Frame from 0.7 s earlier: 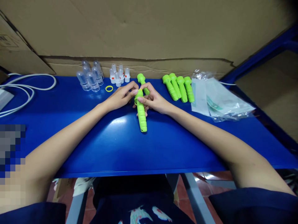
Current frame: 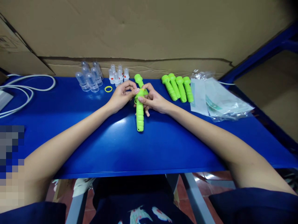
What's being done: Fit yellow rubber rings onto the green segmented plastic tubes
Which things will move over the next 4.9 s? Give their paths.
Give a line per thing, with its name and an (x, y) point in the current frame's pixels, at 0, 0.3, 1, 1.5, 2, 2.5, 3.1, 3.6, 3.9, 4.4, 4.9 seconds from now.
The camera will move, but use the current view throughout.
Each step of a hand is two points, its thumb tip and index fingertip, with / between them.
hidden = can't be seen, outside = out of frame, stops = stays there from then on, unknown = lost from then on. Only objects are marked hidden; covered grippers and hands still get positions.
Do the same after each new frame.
yellow rubber ring: (141, 90) (141, 91) (138, 94) (137, 96) (138, 93) (138, 93) (136, 94) (137, 93) (137, 93) (141, 93) (141, 93)
left hand: (142, 89)/(134, 90) (142, 94)/(135, 92) (141, 99)/(133, 97) (140, 101)/(133, 102) (144, 96)/(134, 100) (143, 97)/(135, 94) (141, 99)/(135, 96) (145, 96)/(137, 95) (144, 96)/(137, 95) (144, 96)/(139, 95) (139, 95)/(140, 98)
right hand: (138, 98)/(142, 93) (138, 99)/(141, 93) (136, 102)/(140, 96) (135, 104)/(139, 97) (136, 101)/(142, 95) (136, 99)/(141, 93) (135, 102)/(139, 95) (136, 100)/(142, 93) (134, 102)/(142, 92) stops

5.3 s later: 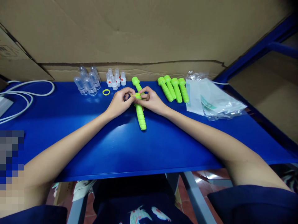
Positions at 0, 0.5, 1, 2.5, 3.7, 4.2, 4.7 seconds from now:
green segmented plastic tube: (140, 112) (141, 109) (143, 108) (142, 108) (141, 108) (130, 108) (128, 109)
left hand: (135, 97)/(135, 97) (134, 94)/(135, 94) (137, 92)/(134, 94) (139, 92)/(134, 91) (138, 86)/(142, 95) (135, 82)/(141, 95) (137, 83)/(140, 96)
right hand: (132, 102)/(140, 94) (133, 98)/(142, 92) (137, 99)/(144, 90) (137, 99)/(142, 88) (139, 96)/(138, 90) (142, 93)/(136, 90) (139, 96)/(141, 94)

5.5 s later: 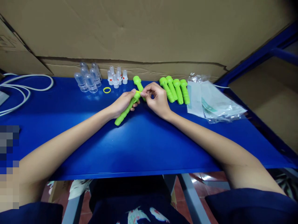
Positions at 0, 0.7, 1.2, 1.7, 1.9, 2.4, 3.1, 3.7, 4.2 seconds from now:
left hand: (139, 87)/(141, 97) (137, 90)/(140, 99) (137, 89)/(140, 97) (139, 91)/(139, 98) (135, 84)/(137, 95) (136, 87)/(139, 98) (136, 84)/(139, 96) (134, 85)/(137, 95) (136, 89)/(135, 93)
right hand: (138, 92)/(143, 95) (137, 96)/(143, 97) (138, 95)/(143, 98) (140, 93)/(142, 96) (141, 93)/(139, 94) (137, 96)/(138, 97) (139, 95)/(142, 97) (138, 96)/(138, 96) (135, 96)/(140, 95)

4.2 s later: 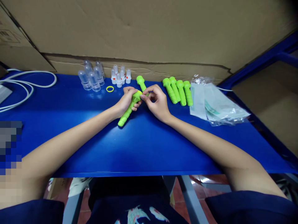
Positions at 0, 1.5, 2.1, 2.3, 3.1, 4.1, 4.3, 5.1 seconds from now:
left hand: (140, 89)/(138, 92) (146, 94)/(139, 89) (142, 88)/(135, 87) (140, 87)/(134, 86) (141, 90)/(134, 88) (144, 89)/(135, 88) (144, 90)/(136, 88) (139, 80)/(140, 92)
right hand: (139, 95)/(144, 95) (139, 97)/(147, 101) (141, 95)/(142, 92) (140, 98)/(136, 90) (140, 95)/(142, 94) (140, 97)/(142, 98) (141, 96)/(143, 96) (139, 100)/(140, 93)

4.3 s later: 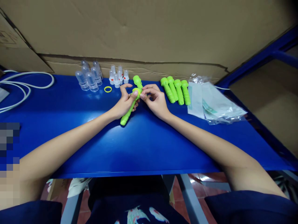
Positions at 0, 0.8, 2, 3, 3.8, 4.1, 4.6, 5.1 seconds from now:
green segmented plastic tube: (131, 108) (128, 107) (131, 113) (131, 113) (130, 114) (129, 114) (129, 105) (135, 100)
yellow rubber ring: (137, 91) (136, 91) hidden hidden (139, 97) (138, 97) (139, 91) (140, 84)
left hand: (142, 90)/(134, 88) (137, 80)/(138, 92) (144, 91)/(138, 91) (147, 91)/(142, 91) (138, 95)/(139, 100) (137, 95)/(139, 100) unknown
right hand: (139, 96)/(141, 96) (137, 100)/(138, 93) (139, 97)/(142, 101) (146, 101)/(144, 104) (140, 102)/(144, 103) (140, 102)/(144, 103) (125, 101)/(133, 111) (129, 103)/(130, 101)

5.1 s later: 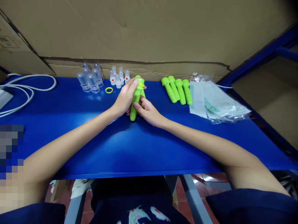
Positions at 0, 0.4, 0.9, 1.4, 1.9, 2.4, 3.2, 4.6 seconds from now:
yellow rubber ring: (141, 85) (141, 87) (137, 83) (136, 85) (135, 87) (135, 88) (134, 91) (141, 83)
left hand: (137, 78)/(143, 81) (138, 77)/(144, 82) (132, 83)/(134, 81) (131, 87)/(132, 88) (130, 88)/(130, 91) (130, 85)/(131, 87) (130, 88)/(130, 89) (139, 89)/(136, 83)
right hand: (131, 103)/(131, 102) (129, 104)/(130, 103) (139, 95)/(132, 99) (136, 96)/(133, 101) (136, 97)/(133, 102) (136, 96)/(133, 102) (133, 95)/(134, 103) (138, 96)/(137, 98)

